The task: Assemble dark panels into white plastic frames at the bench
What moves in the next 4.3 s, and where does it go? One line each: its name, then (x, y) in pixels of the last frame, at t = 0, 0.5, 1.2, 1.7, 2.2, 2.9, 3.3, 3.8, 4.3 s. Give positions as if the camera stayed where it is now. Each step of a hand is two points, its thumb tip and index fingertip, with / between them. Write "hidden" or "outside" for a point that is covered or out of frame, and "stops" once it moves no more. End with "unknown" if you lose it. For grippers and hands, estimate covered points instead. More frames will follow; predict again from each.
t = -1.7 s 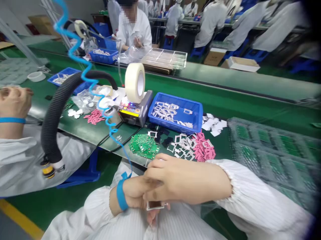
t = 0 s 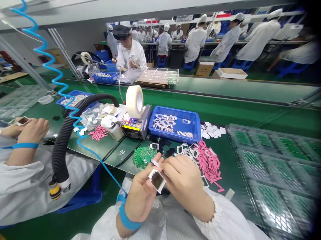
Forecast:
white plastic frame: (157, 181) (151, 190) (151, 186) (150, 184) (142, 175) (148, 170) (151, 171) (155, 173) (156, 174)
dark glass panel: (157, 181) (151, 190) (151, 186) (150, 184) (142, 175) (148, 170) hidden hidden hidden
white backing sheet: (156, 163) (159, 176) (153, 167) (152, 169) (149, 166) (159, 170) (152, 170) (155, 172) (155, 173)
left hand: (151, 178)/(161, 169) (143, 186)/(158, 185) (144, 179)/(158, 182) (145, 179)/(157, 180) (135, 168)/(148, 169) (142, 170)/(151, 163) (146, 172)/(152, 162) (149, 166)/(156, 166) (149, 167)/(158, 168)
right hand: (160, 165)/(163, 174) (161, 168)/(153, 165) (157, 170)/(152, 169) (157, 170)/(151, 170) (170, 175)/(172, 176) (161, 175)/(158, 172) (156, 175)/(151, 171) (203, 159)/(199, 160) (201, 158)/(198, 161)

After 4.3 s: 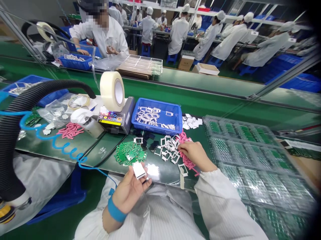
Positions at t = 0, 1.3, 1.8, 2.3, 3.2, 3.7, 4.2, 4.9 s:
white plastic frame: (139, 171) (128, 169) (121, 181) (44, 202) (49, 204) (86, 171) (102, 173) (105, 170)
dark glass panel: hidden hidden hidden (44, 202) (49, 204) (86, 171) (103, 173) (105, 170)
white backing sheet: (139, 169) (128, 168) (121, 179) hidden hidden hidden hidden hidden
pink rubber strip: (179, 147) (134, 171) (124, 181) hidden hidden hidden hidden hidden
left hand: (132, 164)/(142, 164) (121, 169)/(130, 160) (114, 187)/(126, 175) (47, 203)/(45, 196) (51, 206)/(46, 200) (83, 174)/(85, 169) (96, 177)/(106, 165) (101, 175)/(107, 165)
right hand: (182, 148)/(180, 151) (130, 179)/(133, 166) (118, 186)/(121, 179) (110, 149)/(114, 155) (121, 129)/(119, 131) (99, 152)/(105, 155) (108, 171)/(109, 178) (107, 175)/(101, 165)

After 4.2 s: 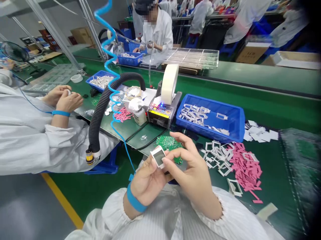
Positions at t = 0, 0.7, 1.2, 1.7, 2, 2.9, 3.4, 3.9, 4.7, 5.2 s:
white plastic frame: (159, 157) (160, 155) (167, 180) (159, 168) (167, 164) hidden hidden hidden hidden hidden
white backing sheet: hidden hidden (167, 180) (159, 168) (167, 164) hidden hidden hidden hidden hidden
pink rubber strip: hidden hidden hidden (162, 175) (174, 168) hidden hidden hidden hidden hidden
green circuit board: hidden hidden hidden (176, 147) (182, 148) (209, 162) (229, 151) (216, 156) (259, 137) (260, 103)
left hand: (156, 158)/(161, 151) (158, 158)/(160, 152) (165, 177)/(173, 171) (155, 164)/(161, 158) (166, 167)/(166, 156) (188, 172)/(179, 146) (191, 162)/(189, 147) (191, 168)/(185, 150) (193, 157)/(186, 137) unknown
right hand: (165, 157)/(166, 163) (162, 160)/(159, 150) (171, 182)/(167, 183) (180, 148)/(177, 143) (182, 155)/(179, 147) (187, 167)/(184, 160) (208, 167)/(197, 152) (205, 172)/(194, 158) (222, 150)/(219, 141) (253, 109)/(255, 105)

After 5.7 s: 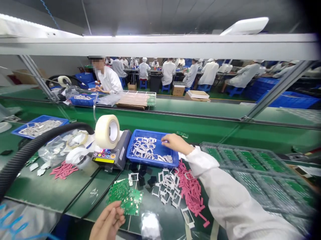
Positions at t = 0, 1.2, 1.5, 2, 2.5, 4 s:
white plastic frame: hidden (103, 234) outside hidden hidden outside
right hand: (164, 141)/(164, 137) (151, 177)/(155, 175) (121, 195)/(121, 187) outside outside (130, 224)/(130, 237)

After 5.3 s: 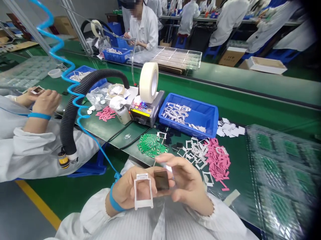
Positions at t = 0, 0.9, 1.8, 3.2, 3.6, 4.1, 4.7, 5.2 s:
white plastic frame: (143, 191) (156, 191) (154, 177) (156, 174) (161, 175) (160, 168) (162, 173) (160, 177)
dark glass panel: (161, 179) (163, 172) (176, 170) (156, 174) (161, 175) (160, 168) (162, 173) (160, 177)
white backing sheet: hidden hidden hidden hidden hidden (236, 133) (166, 153) (161, 158)
left hand: (136, 189)/(156, 191) (153, 197)/(165, 185) (150, 173)/(165, 178) (155, 168)/(166, 168) (159, 174)/(167, 172) (157, 166)/(164, 164) (157, 175)/(170, 168) (156, 177)/(167, 173)
right hand: (172, 195)/(167, 169) (170, 167)/(169, 173) (177, 175)/(174, 161) (189, 161)/(185, 147) (235, 142)/(233, 140) (231, 132)/(235, 132) (168, 160)/(168, 161) (166, 156)/(159, 153)

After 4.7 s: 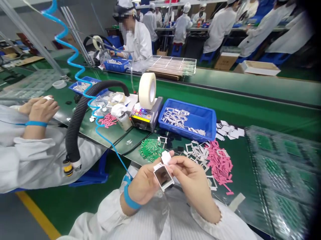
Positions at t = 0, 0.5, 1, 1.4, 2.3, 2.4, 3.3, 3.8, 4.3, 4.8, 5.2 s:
white plastic frame: (163, 176) (161, 180) (154, 165) (160, 177) (159, 165) (160, 165) (162, 164) (163, 165) (157, 165) (145, 159) (145, 159)
dark glass panel: (163, 176) (161, 180) (154, 165) (160, 177) hidden hidden hidden hidden hidden hidden hidden
white backing sheet: (166, 157) (162, 162) (160, 156) (172, 171) (160, 163) (161, 163) (161, 162) (162, 164) (157, 164) (145, 157) (145, 158)
pink rubber strip: hidden hidden hidden hidden hidden hidden hidden (221, 145) (165, 169) (148, 165) (150, 162)
left hand: (158, 178)/(171, 172) (157, 180)/(168, 176) (151, 167)/(161, 162) (155, 168)/(170, 171) (163, 168)/(165, 158) (162, 168)/(165, 159) (160, 162)/(165, 159) (159, 162)/(167, 161) (153, 164)/(162, 160) (144, 159)/(149, 154) (142, 161)/(145, 149)
right hand: (168, 164)/(168, 165) (166, 160)/(159, 157) (174, 164)/(176, 171) (177, 163)/(166, 161) (162, 170)/(160, 163) (161, 168)/(158, 163) (217, 142)/(213, 142) (220, 143)/(220, 145) (172, 163)/(167, 169) (153, 166)/(149, 164) (149, 163)/(149, 159)

